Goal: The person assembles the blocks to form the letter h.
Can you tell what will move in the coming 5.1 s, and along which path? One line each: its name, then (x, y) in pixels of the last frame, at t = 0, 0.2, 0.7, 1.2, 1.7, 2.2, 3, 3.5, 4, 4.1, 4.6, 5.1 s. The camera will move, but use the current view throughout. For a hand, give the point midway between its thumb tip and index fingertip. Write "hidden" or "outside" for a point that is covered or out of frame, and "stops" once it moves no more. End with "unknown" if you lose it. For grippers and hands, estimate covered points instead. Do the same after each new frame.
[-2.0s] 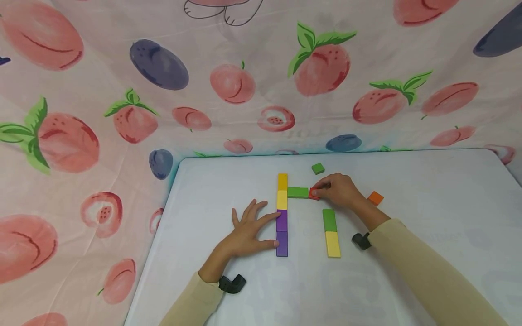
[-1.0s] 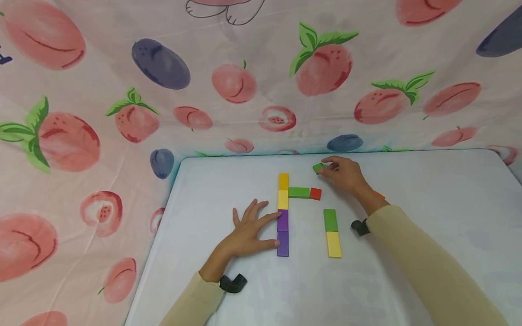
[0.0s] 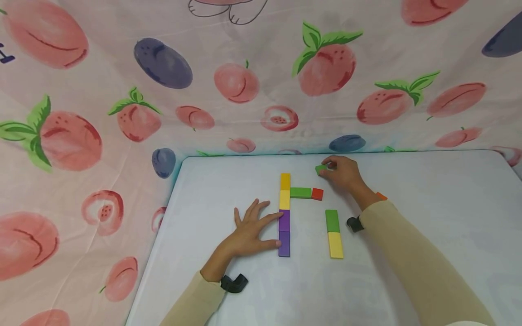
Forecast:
small green square block: (321, 168) (323, 170) (329, 170) (330, 176) (331, 185) (330, 194) stops
right hand: (323, 169) (325, 170) (328, 170) (329, 176) (331, 186) (331, 192) (330, 196) stops

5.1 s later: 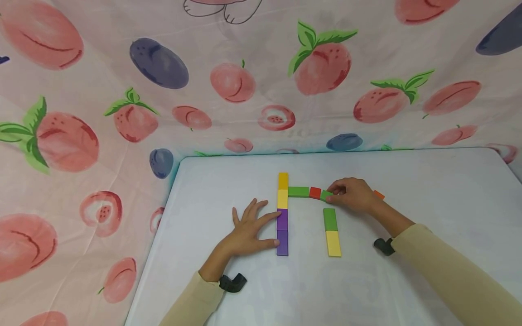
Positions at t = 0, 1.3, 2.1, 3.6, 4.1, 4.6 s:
small orange square block: (379, 196) hidden (375, 197) (358, 199) (340, 201) (331, 203)
right hand: (328, 196) (351, 180) (378, 196) (358, 198) (343, 199) (334, 201)

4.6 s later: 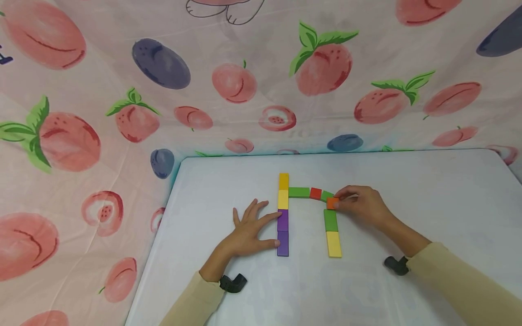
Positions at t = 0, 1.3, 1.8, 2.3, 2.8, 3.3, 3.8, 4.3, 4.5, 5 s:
yellow rectangular block: (334, 244) (335, 253) (335, 253) (335, 253) (335, 253) (341, 252) stops
right hand: (335, 202) (333, 209) (330, 226) (328, 235) (329, 236) (334, 235) (335, 234) stops

